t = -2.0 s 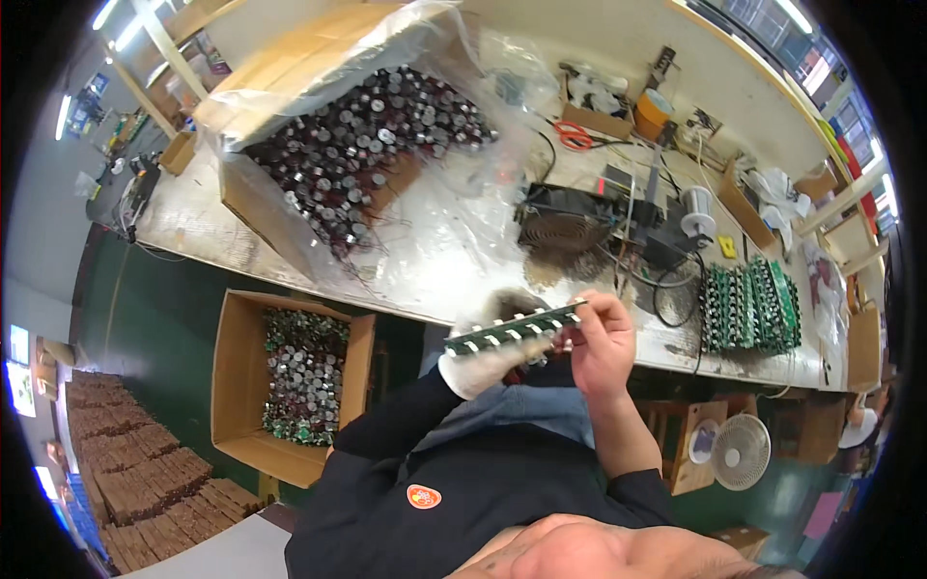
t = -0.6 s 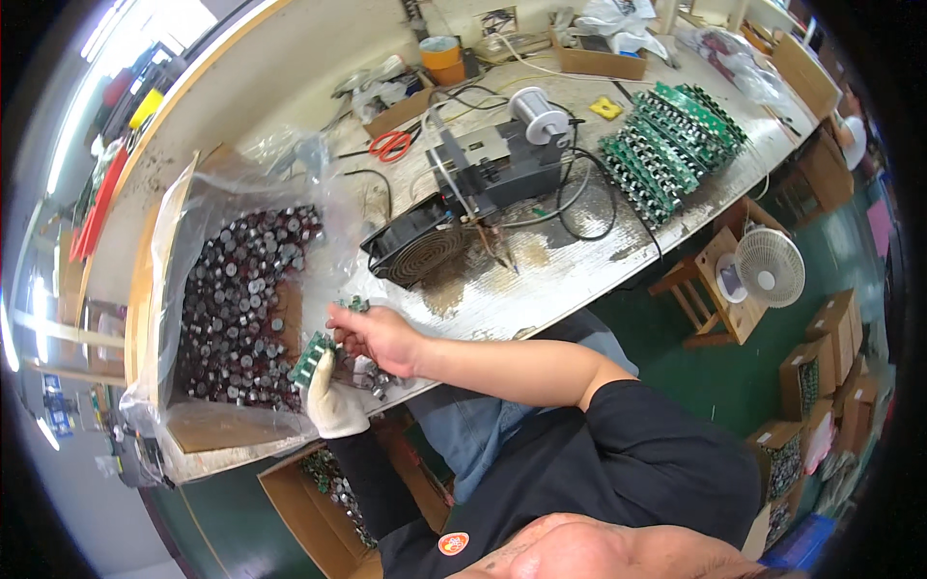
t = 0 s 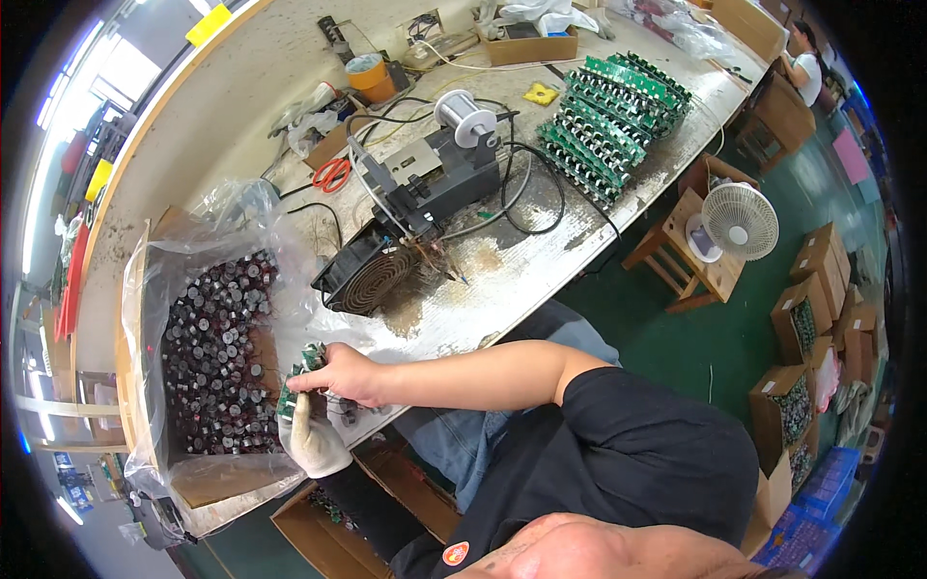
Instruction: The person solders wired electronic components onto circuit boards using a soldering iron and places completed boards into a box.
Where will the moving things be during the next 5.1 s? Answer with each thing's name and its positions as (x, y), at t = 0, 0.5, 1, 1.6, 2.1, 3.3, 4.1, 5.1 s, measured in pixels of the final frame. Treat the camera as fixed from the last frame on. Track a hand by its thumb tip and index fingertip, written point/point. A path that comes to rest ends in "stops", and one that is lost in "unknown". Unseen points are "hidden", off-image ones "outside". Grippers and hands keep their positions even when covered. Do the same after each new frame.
green circuit board strip with wired components: (301, 379) (304, 370) (307, 379) (293, 519) (318, 553) hidden hidden hidden
green circuit board strip with white connectors: (578, 164) (578, 164) (578, 164) (578, 164) (578, 164) (578, 164) (578, 164) (531, 259)
left hand: (294, 405)/(292, 386) (295, 405)/(290, 388) (304, 404)/(313, 374) (299, 514)/(291, 504) (319, 548)/(319, 542) (307, 436)/(288, 431) (340, 377)/(333, 372) (369, 355)/(362, 349)
right hand: (290, 382)/(295, 381) (293, 373)/(298, 371) (306, 424)/(300, 362) (591, 484)/(427, 428) (592, 522)/(481, 462) (546, 471)/(449, 438) (591, 225)/(593, 210) (571, 254)/(559, 236)

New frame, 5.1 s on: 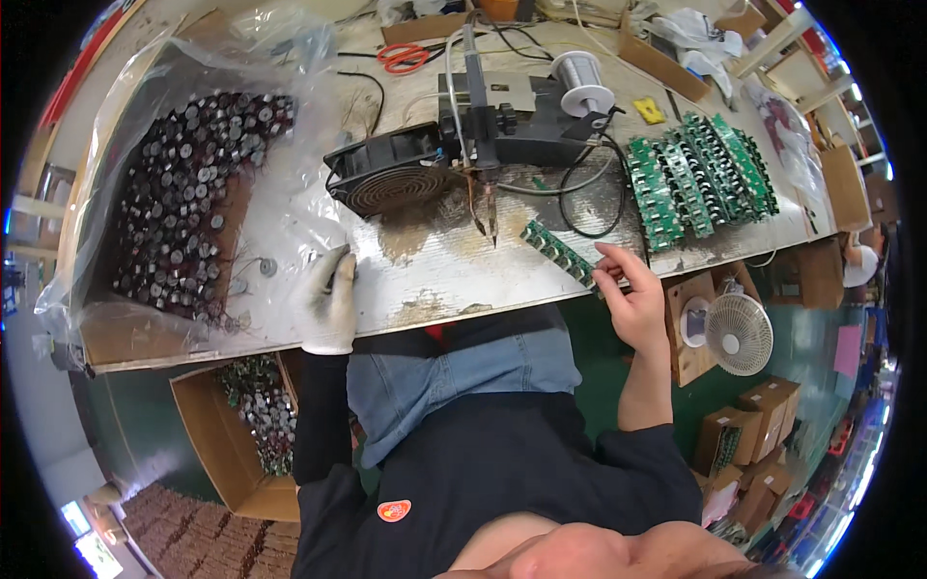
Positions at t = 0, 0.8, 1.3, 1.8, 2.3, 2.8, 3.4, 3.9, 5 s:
green circuit board strip with white connectors: (559, 253) (551, 262) (547, 256) (547, 276) (503, 301) (503, 298) (503, 304) hidden (529, 269)
round silver wired component: hidden hidden (386, 257) (389, 260) hidden hidden hidden hidden (422, 231)
left hand: (346, 262)/(340, 251) (410, 274)/(409, 266) (453, 274)/(447, 273) (458, 271)/(456, 274) (474, 263)/(473, 270) (480, 257)/(476, 261) (477, 263)/(474, 270) (482, 263)/(478, 270) (334, 262)/(320, 249)
right hand: (599, 273)/(600, 251) (587, 245)/(584, 224) (556, 253)/(566, 216) (544, 264)/(547, 231) (512, 294)/(516, 246) (508, 296)/(518, 245) (510, 301)/(515, 253) unknown

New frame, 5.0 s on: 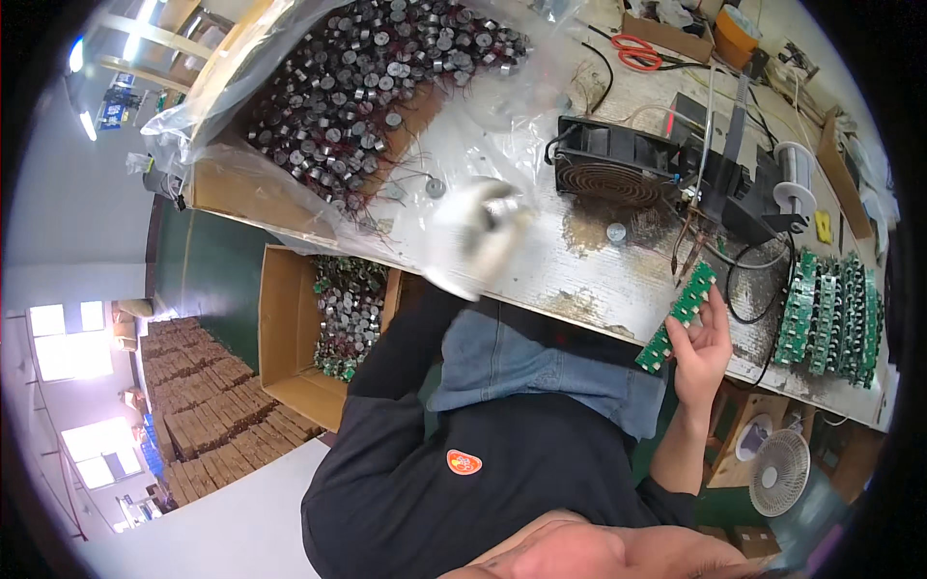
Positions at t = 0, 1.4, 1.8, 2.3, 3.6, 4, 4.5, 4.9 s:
green circuit board strip with white connectors: (676, 316) (676, 314) (664, 320) (654, 319) stops
left hand: (516, 212)/(509, 192) (513, 206)/(502, 191) (615, 278)/(615, 281) (637, 292)/(635, 296) (643, 285)/(643, 288) stops
right hand: (673, 321)/(707, 281) (669, 323)/(706, 281) (656, 332)/(694, 287) (650, 336)/(686, 287) (650, 332)/(692, 285) (646, 337)/(686, 289) stops

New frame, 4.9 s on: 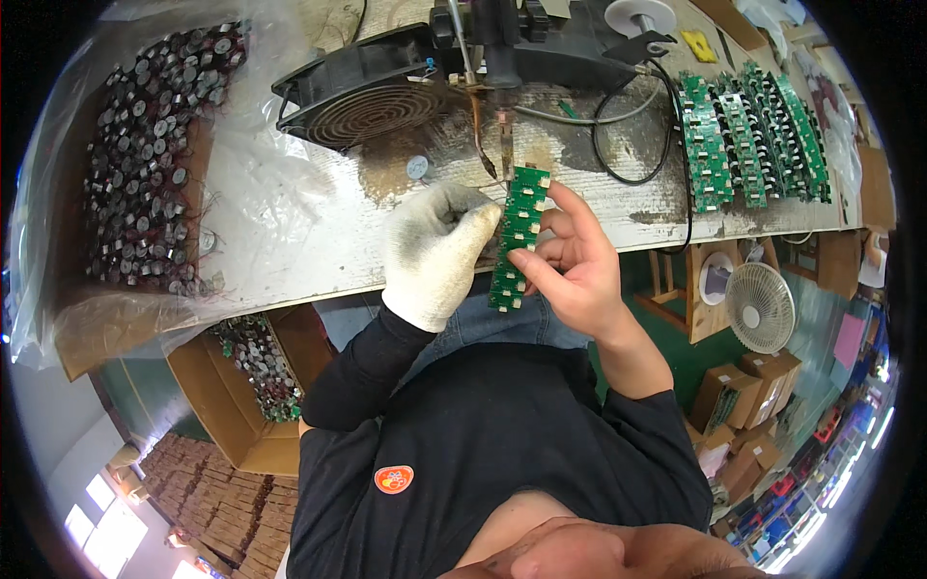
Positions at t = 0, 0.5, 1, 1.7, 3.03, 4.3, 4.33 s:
green circuit board strip with white connectors: (519, 239) (549, 206) (540, 198) (534, 199) (525, 217) stops
round silver wired component: (206, 242) (206, 242) (238, 235) (299, 226) hidden hidden hidden
left hand: (489, 212)/(490, 212) (345, 205)/(313, 187) (220, 201)/(216, 198) (351, 226)/(356, 213) (490, 216)/(488, 218) stops
right hand: (520, 261)/(544, 186) (554, 214)/(576, 153) (541, 218)/(567, 151) (530, 229)/(558, 152) (523, 255)/(546, 176) stops

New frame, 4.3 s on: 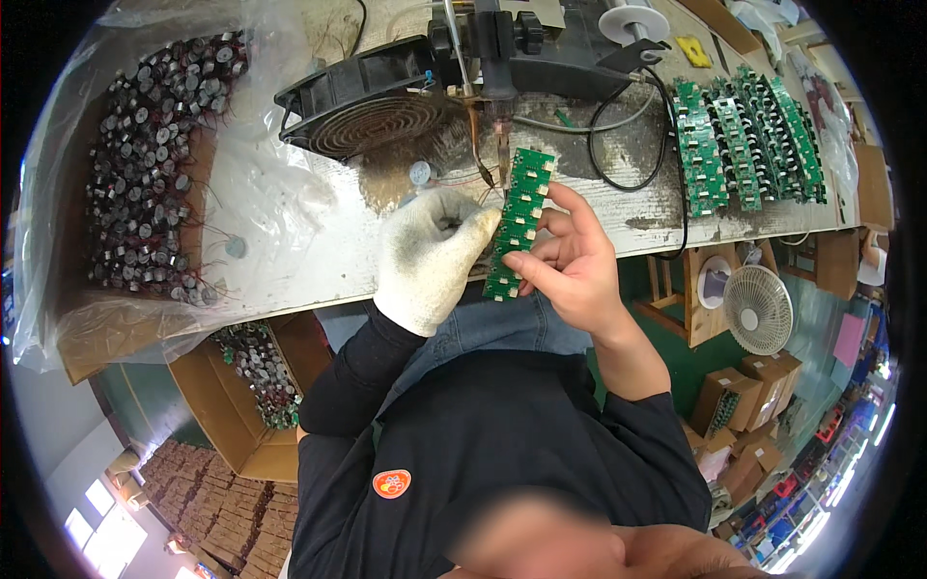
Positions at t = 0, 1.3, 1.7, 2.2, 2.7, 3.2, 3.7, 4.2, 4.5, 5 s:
green circuit board strip with white connectors: (520, 224) (525, 220) (526, 215) (523, 213) (520, 220) (522, 214) (522, 207) (527, 198) (525, 204) (523, 208)
round silver wired component: (420, 172) (420, 172) (420, 172) (420, 172) (420, 172) (420, 172) (420, 172) (440, 163) stops
round silver wired component: (235, 248) (235, 248) (217, 255) hidden hidden hidden hidden hidden hidden hidden
left hand: (487, 216)/(480, 224) (430, 238)/(408, 193) (239, 235)/(214, 235) (264, 222)/(252, 224) (369, 227)/(372, 217) (482, 222)/(481, 225) (485, 219)/(486, 224) (486, 211)/(487, 216) (483, 214)/(483, 219) (487, 218)/(484, 224)
right hand: (516, 262)/(538, 183) (516, 254)/(545, 182) (525, 242)/(546, 176) (521, 241)/(543, 174) (517, 250)/(540, 175) (519, 250)/(542, 167) (518, 251)/(544, 162) (519, 244)/(546, 154) (518, 246)/(545, 160) (516, 251)/(545, 163)

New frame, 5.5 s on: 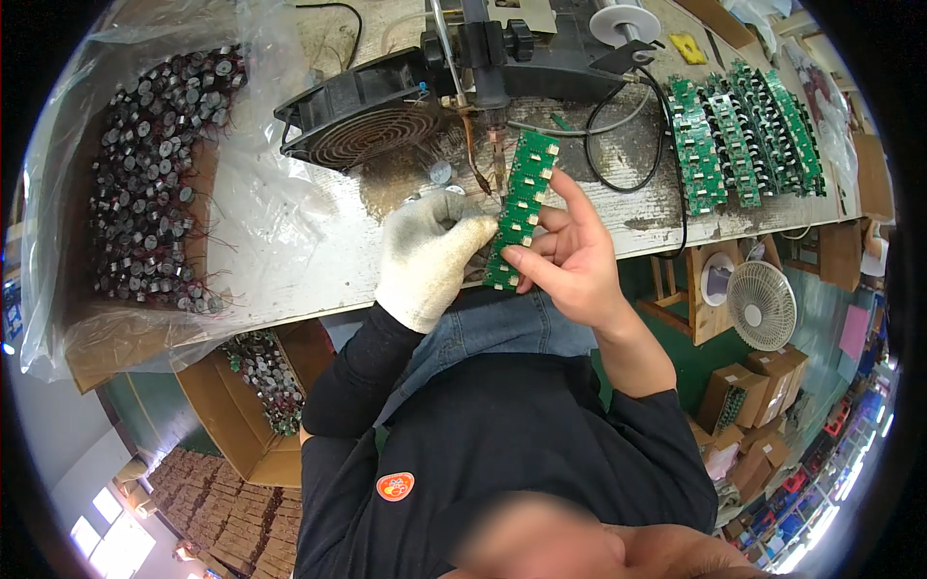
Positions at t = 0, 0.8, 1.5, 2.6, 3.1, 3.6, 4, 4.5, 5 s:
green circuit board strip with white connectors: (521, 210) (543, 187) (538, 184) (533, 184) (517, 191) (525, 181) (525, 179) (524, 183) (523, 189)
round silver wired component: (445, 205) (445, 205) (445, 205) (445, 205) (445, 205) (450, 188) stops
round silver wired component: (407, 207) (407, 207) (407, 207) (407, 207) (407, 207) (408, 187) stops
left hand: (488, 222)/(487, 226) (238, 268)/(221, 263) (229, 239)/(229, 222) (373, 234)/(376, 224) (480, 235)/(479, 234) (482, 222)/(480, 221) (487, 225)/(485, 230) (483, 224)/(487, 232) (482, 219)/(483, 224)
right hand: (516, 256)/(544, 167) (536, 234)/(563, 153) (532, 229)/(557, 148) (526, 240)/(553, 156) (518, 252)/(534, 173) (521, 242)/(540, 168) (522, 241)/(540, 166) (520, 245)/(538, 171) (517, 249)/(537, 174)

